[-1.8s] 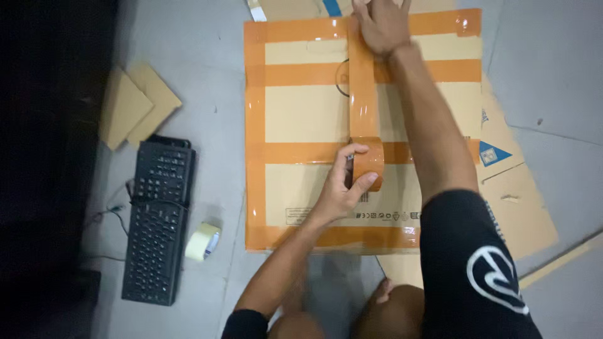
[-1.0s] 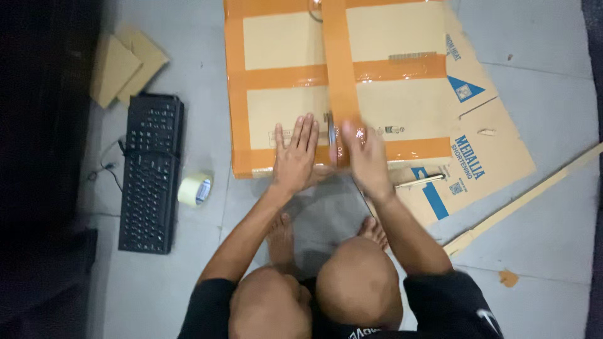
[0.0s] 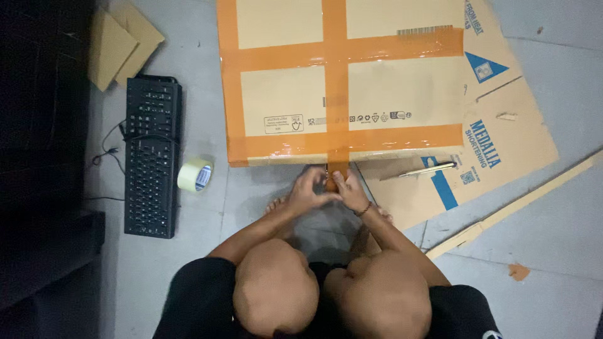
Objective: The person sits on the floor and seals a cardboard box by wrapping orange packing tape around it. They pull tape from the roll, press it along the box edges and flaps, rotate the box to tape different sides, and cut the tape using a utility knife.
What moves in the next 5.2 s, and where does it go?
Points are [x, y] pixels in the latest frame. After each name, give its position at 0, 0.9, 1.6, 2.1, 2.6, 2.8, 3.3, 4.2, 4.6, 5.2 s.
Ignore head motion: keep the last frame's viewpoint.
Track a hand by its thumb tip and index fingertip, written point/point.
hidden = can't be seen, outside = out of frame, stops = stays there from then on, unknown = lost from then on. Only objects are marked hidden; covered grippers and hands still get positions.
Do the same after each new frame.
cardboard box with orange tape: [337, 45] [337, 45] [337, 45] [337, 45] [337, 45] [335, 40] [320, 29] stops
orange packing tape roll: [335, 180] [334, 195] [333, 187] [338, 192] [338, 187] [322, 183] [380, 157] [373, 164] [370, 160] [378, 127]
utility knife: [423, 170] [423, 170] [417, 190] [377, 167] [434, 202] stops
left hand: [336, 194]/[328, 170] [341, 172]/[350, 171] [327, 159]/[345, 163] [332, 175]/[349, 173] [356, 167]/[363, 175] [330, 162]/[337, 166] [380, 172]/[387, 149] [380, 195]/[396, 181] [375, 189]/[380, 164] [352, 186]/[352, 128]
right hand: [333, 169]/[327, 171] [337, 165]/[344, 153] [414, 192]/[412, 185] [381, 169]/[378, 158] [481, 150]/[477, 140] [476, 115]/[464, 94] [396, 168]/[409, 141] outside outside [388, 109]/[401, 106]

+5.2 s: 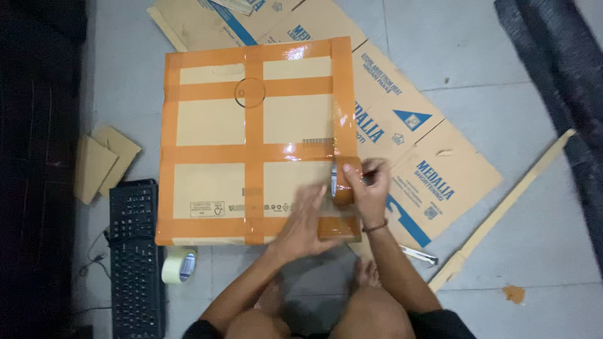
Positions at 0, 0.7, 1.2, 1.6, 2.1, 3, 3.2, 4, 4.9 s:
orange packing tape roll: [346, 181] [352, 245] [350, 236] [347, 233] [345, 249] [352, 252] [352, 244] [357, 233] [360, 250]
utility knife: [415, 253] [415, 253] [415, 253] [415, 253] [415, 253] [415, 253] [416, 251] [418, 245] [414, 208]
left hand: [338, 240]/[323, 186] [338, 220]/[330, 166] [336, 228]/[338, 199] [354, 241]/[350, 219] [355, 230]/[360, 226] [357, 225]/[362, 226] [355, 217]/[359, 211] [358, 205]/[368, 213] [374, 228]/[376, 223]
right hand: [349, 164]/[361, 158] [364, 228]/[351, 235] [352, 222]/[344, 222] [348, 226]/[359, 212] [346, 221]/[351, 194] [316, 130]/[329, 82] [344, 221]/[341, 183] [415, 245]/[418, 232] [411, 209]/[414, 203]

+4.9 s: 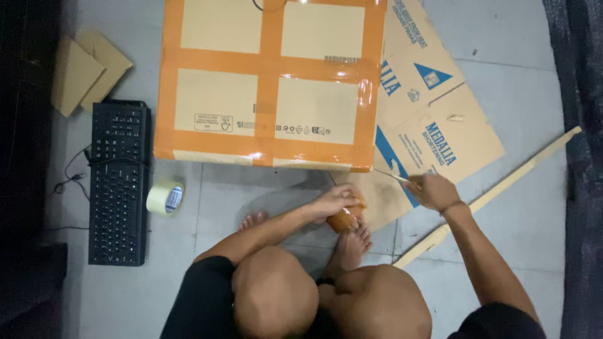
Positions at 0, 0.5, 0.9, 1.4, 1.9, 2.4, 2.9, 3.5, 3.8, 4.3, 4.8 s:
cardboard box with orange tape: [269, 57] [269, 57] [269, 57] [271, 68] [244, 88] [256, 82] stops
orange packing tape roll: [345, 215] [305, 208] [116, 151] [142, 118] [63, 93] [358, 161] [354, 87] [346, 66] stops
utility knife: [407, 182] [421, 189] stops
left hand: [362, 196]/[365, 192] [311, 202]/[316, 196] [134, 157]/[111, 149] [161, 110]/[139, 99] [110, 88]/[65, 76] [357, 149]/[351, 138] [335, 10]/[329, 13] outside/[300, 0] outside [299, 10]/outside [327, 35]/[317, 22]
right hand: [402, 184]/[405, 179] [344, 168]/[357, 144] [371, 160]/[376, 150] [364, 127]/[348, 119] [335, 169]/[336, 158] [335, 177]/[358, 170] [359, 81]/[375, 66] [354, 56]/[357, 47] [355, 52]/[358, 43] [351, 59]/[355, 51] [356, 56]/[354, 58]

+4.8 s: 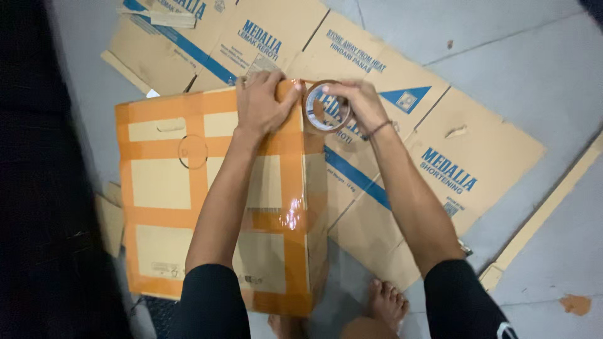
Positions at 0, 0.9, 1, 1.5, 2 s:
cardboard box with orange tape: [218, 195] [238, 173] [236, 169] [226, 167] [226, 167]
orange packing tape roll: [327, 106] [307, 48] [306, 49] [359, 160] [345, 283]
left hand: [292, 90]/[280, 81] [166, 233]/[149, 227] [228, 200]/[204, 179] [302, 117]/[275, 91] [299, 116]/[271, 88]
right hand: [330, 93]/[332, 93] [320, 42]/[310, 48] [312, 42]/[305, 47] [376, 123]/[374, 149] [378, 239]/[356, 268]

